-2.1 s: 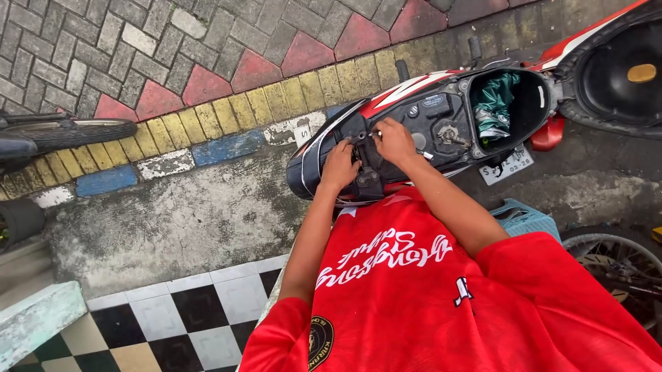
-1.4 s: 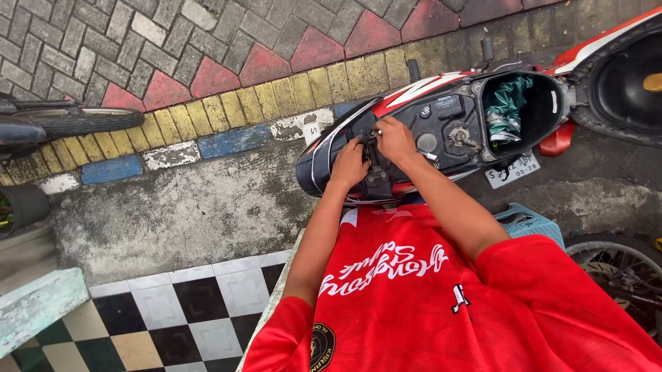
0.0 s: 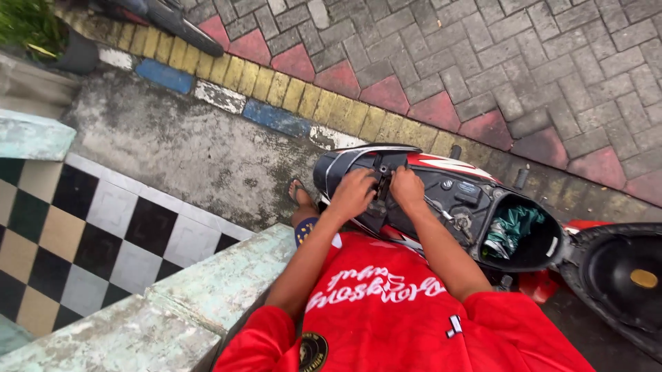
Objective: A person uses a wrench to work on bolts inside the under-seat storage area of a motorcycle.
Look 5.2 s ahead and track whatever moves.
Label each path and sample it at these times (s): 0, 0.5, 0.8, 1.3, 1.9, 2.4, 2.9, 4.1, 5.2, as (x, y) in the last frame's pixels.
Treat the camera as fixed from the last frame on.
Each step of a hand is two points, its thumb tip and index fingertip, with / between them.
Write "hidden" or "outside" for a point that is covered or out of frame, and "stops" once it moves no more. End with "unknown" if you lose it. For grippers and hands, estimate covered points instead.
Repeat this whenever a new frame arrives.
silver ring wrench: (422, 196) (423, 196) (426, 196) (428, 195) (429, 197) (427, 199) (434, 223) (443, 206) (415, 177)
left hand: (375, 190)/(375, 179) (368, 198)/(369, 189) (370, 200)/(372, 191) (356, 185)/(357, 169) (349, 196)/(341, 163) (350, 188)/(340, 158) (349, 190)/(340, 160) (348, 185)/(334, 158) (348, 189)/(332, 161)
right hand: (392, 174)/(401, 177) (394, 177)/(401, 173) (393, 176)/(399, 171) (396, 177)/(401, 174) (395, 175)/(404, 173) (397, 173)/(403, 175) (453, 175)/(453, 166) (427, 189)/(428, 184) (387, 168)/(390, 171)

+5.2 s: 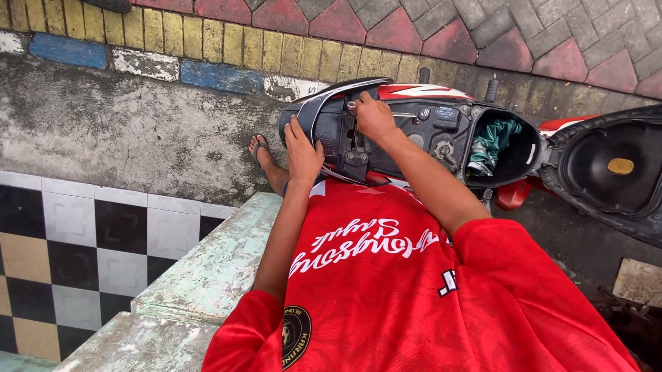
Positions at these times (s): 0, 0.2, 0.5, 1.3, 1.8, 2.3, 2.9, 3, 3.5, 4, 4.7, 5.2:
silver ring wrench: (387, 113) (386, 113) (386, 113) (386, 113) (385, 111) (383, 114) (389, 110) (388, 113) (384, 113) (379, 121) (379, 128) (386, 117)
left hand: (318, 143)/(293, 116) (318, 144)/(293, 117) (318, 144)/(292, 117) (317, 143)/(291, 116) (317, 144)/(291, 116) (317, 144)/(290, 116) (317, 146)/(291, 115) (316, 146)/(291, 115) (311, 137)/(294, 109) (309, 129)/(302, 91) (325, 131)/(325, 96) (326, 123)/(313, 96)

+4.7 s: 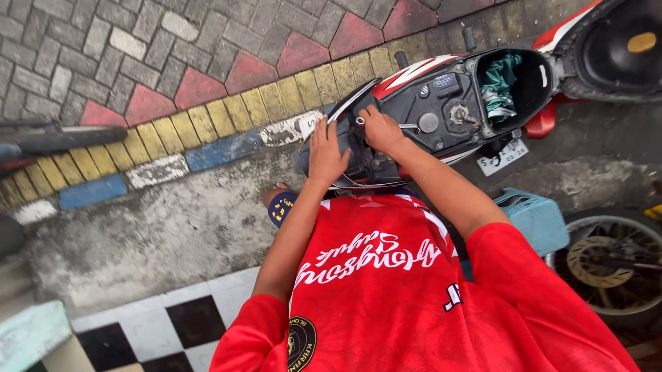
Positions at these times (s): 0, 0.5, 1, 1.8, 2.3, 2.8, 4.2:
silver ring wrench: (394, 125) (395, 112) (390, 114) (397, 121) (395, 118) (394, 110) (400, 115)
left hand: (348, 152)/(334, 122) (346, 144)/(325, 127) (339, 161)/(313, 151) (336, 158)/(315, 152) (333, 159)/(314, 152) (333, 158)/(317, 151) (330, 154)/(325, 154)
right hand: (369, 126)/(364, 118) (366, 123)/(366, 121) (359, 119)/(362, 119) (370, 125)/(367, 114) (363, 123)/(367, 115) (367, 122)/(365, 117) (371, 112)/(384, 111)

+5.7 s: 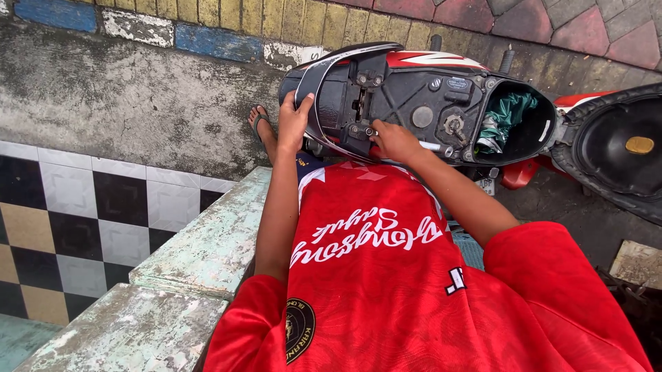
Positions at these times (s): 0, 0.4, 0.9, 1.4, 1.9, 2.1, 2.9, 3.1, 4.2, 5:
silver ring wrench: (408, 142) (427, 134) (437, 121) (410, 155) (414, 105) (423, 82) (379, 125) (398, 104) (400, 118) (416, 39)
left hand: (313, 92)/(307, 87) (310, 93)/(295, 85) (375, 107)/(386, 120) (393, 148)/(403, 152) (308, 112)/(307, 102) (301, 116)/(285, 100) (320, 124)/(289, 104) (319, 122)/(289, 105) (322, 128)/(292, 105) (322, 127)/(291, 105)
right hand: (371, 140)/(373, 130) (424, 107)/(430, 89) (500, 111)/(491, 105) (425, 153)/(425, 128) (390, 101)/(388, 95) (392, 84)/(392, 82) (379, 98)/(372, 100) (392, 91)/(384, 96) (374, 89)/(381, 98) (375, 82)/(383, 72)

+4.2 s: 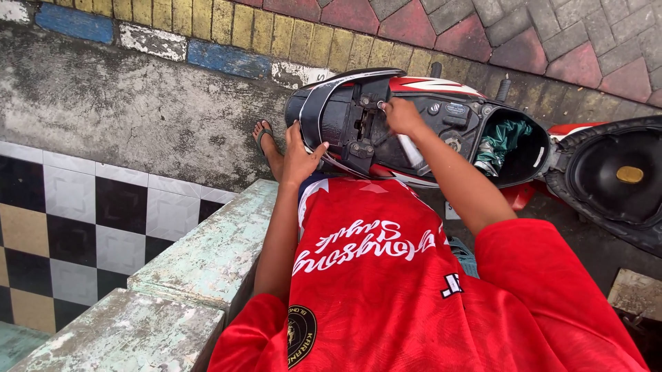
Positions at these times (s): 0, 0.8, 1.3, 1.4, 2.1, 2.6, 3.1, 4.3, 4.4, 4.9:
silver ring wrench: (402, 138) (420, 66) (411, 59) (426, 78) (438, 88) (408, 58) (380, 146) (401, 138) (379, 146) (429, 94)
right hand: (378, 109)/(384, 118) (379, 103)/(388, 94) (380, 107)/(387, 97) (381, 107)/(391, 102) (389, 105)/(394, 96) (380, 104)/(380, 100) (384, 103)/(386, 105) (379, 104)/(382, 108) (382, 102)/(384, 108) (382, 108)/(386, 102)

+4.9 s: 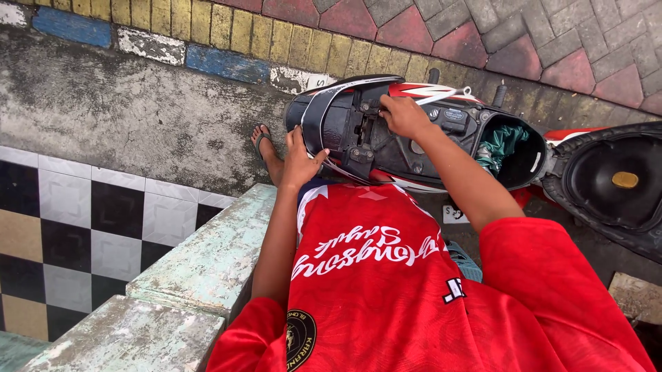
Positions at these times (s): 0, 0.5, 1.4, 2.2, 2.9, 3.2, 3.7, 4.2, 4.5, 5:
silver ring wrench: (426, 100) (417, 77) (420, 105) (401, 135) (408, 76) (392, 61) (378, 146) (414, 83) (397, 67) (385, 144)
right hand: (380, 113)/(384, 108) (378, 113)/(379, 103) (374, 109)/(377, 104) (365, 108)/(371, 102) (368, 109)/(366, 103) (362, 108)/(361, 105) (375, 104)/(378, 104) (369, 110)/(368, 105) (362, 109)/(363, 105) (365, 105)/(370, 106)

